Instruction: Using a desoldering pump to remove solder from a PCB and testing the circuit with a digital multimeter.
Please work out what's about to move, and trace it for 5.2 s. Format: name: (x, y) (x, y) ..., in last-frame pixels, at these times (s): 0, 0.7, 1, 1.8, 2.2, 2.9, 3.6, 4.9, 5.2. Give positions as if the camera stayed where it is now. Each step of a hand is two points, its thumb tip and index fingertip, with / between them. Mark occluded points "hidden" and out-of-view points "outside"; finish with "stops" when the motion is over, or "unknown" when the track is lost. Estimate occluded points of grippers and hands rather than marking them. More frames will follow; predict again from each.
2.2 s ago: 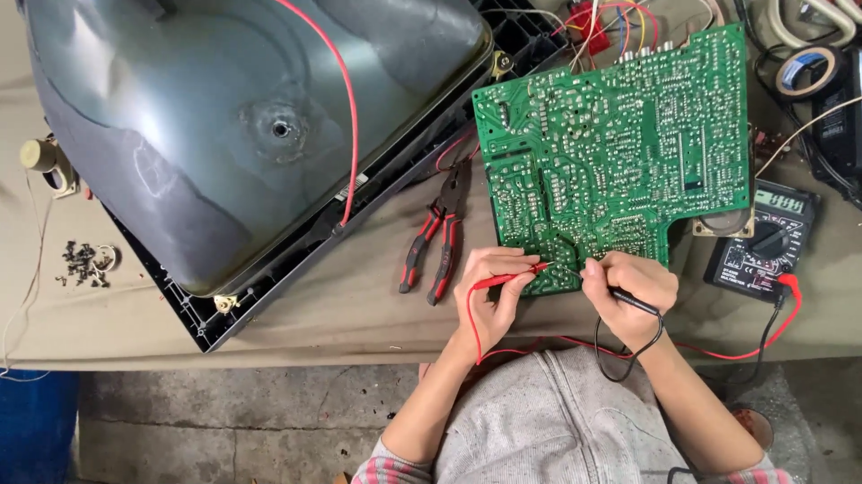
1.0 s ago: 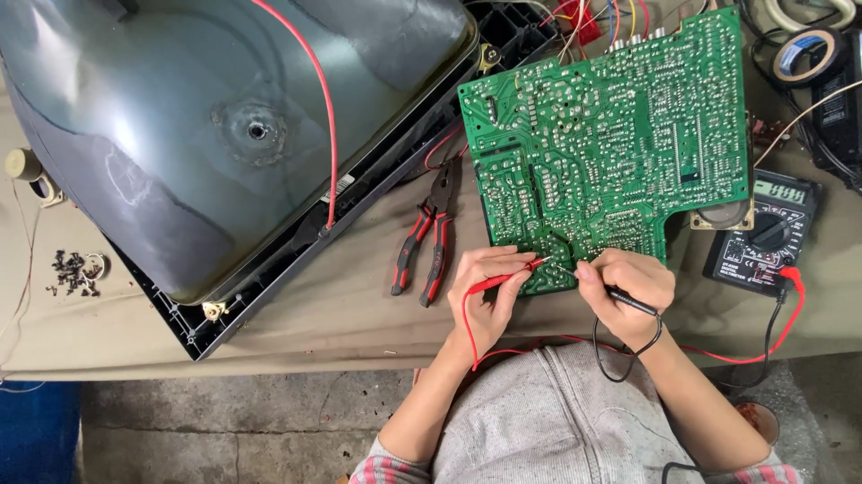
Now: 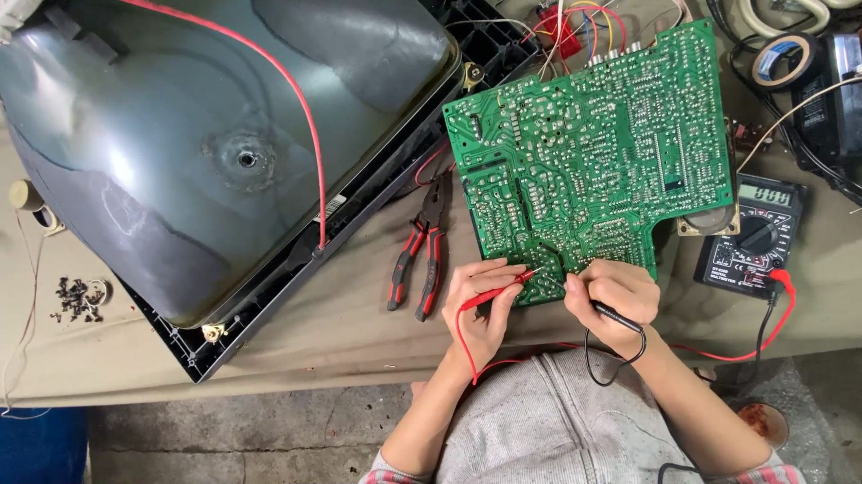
red multimeter probe: (496, 292) (500, 294) (499, 293) (498, 293) (498, 293) (478, 288) (488, 289) stops
black multimeter probe: (599, 307) (600, 311) (597, 309) (584, 310) (584, 310) (590, 299) (576, 301) stops
left hand: (521, 284)/(516, 277) (524, 283)/(521, 281) (523, 283)/(519, 281) (523, 283)/(518, 279) (522, 285)/(517, 280) (501, 280)/(495, 279) (519, 279)/(509, 276) stops
right hand: (568, 272)/(599, 313) (567, 276)/(593, 312) (570, 267)/(592, 312) (568, 267)/(584, 314) (568, 269)/(587, 316) (558, 285)/(566, 283) (546, 282)/(561, 291) stops

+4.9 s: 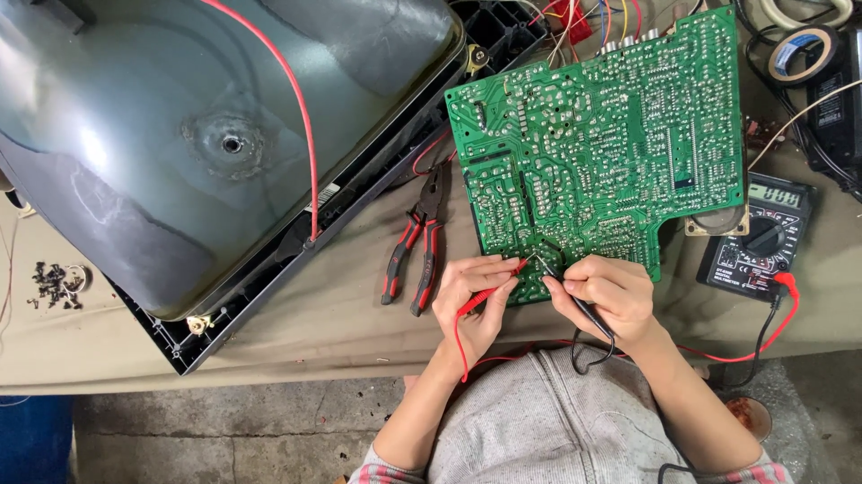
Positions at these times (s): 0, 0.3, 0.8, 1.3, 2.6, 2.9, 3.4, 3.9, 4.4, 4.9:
left hand: (518, 275)/(513, 276) (518, 275)/(512, 276) (501, 273)/(497, 274) (512, 271)/(504, 270) stops

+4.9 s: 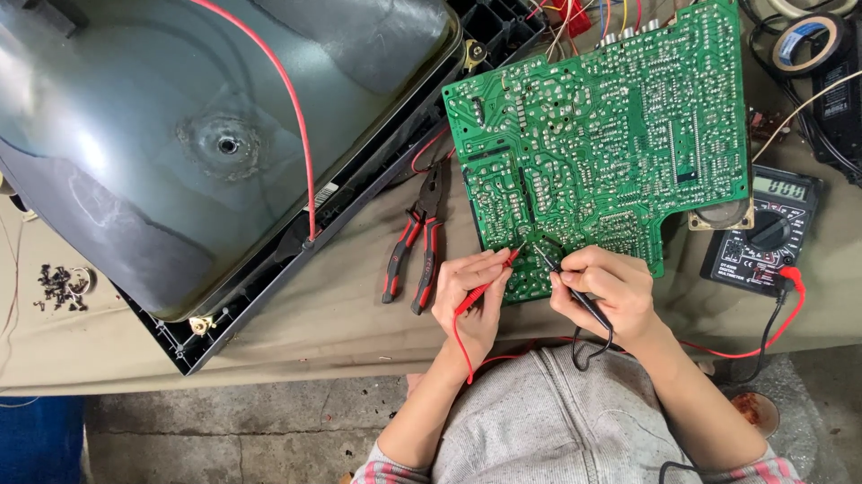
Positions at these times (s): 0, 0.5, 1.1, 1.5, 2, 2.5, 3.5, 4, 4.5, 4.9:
red multimeter probe: (486, 282) (486, 283) (472, 301) stops
black multimeter probe: (578, 292) (578, 292) (598, 311) (590, 309) (584, 307) (584, 307) (584, 310) (587, 311) stops
left hand: (511, 265)/(503, 268) (512, 267)/(503, 269) (500, 297)/(494, 297) (502, 296)/(498, 300) (497, 293)/(494, 296) (496, 291)/(495, 294) (496, 294)/(495, 296) stops
right hand: (555, 272)/(565, 285) (555, 272)/(565, 286) (564, 291)/(580, 305) (558, 294)/(574, 304) (553, 291)/(571, 302) (552, 290)/(571, 304) (553, 294)/(571, 305) (555, 294)/(572, 305) (560, 301)/(576, 313) (558, 299)/(575, 315)

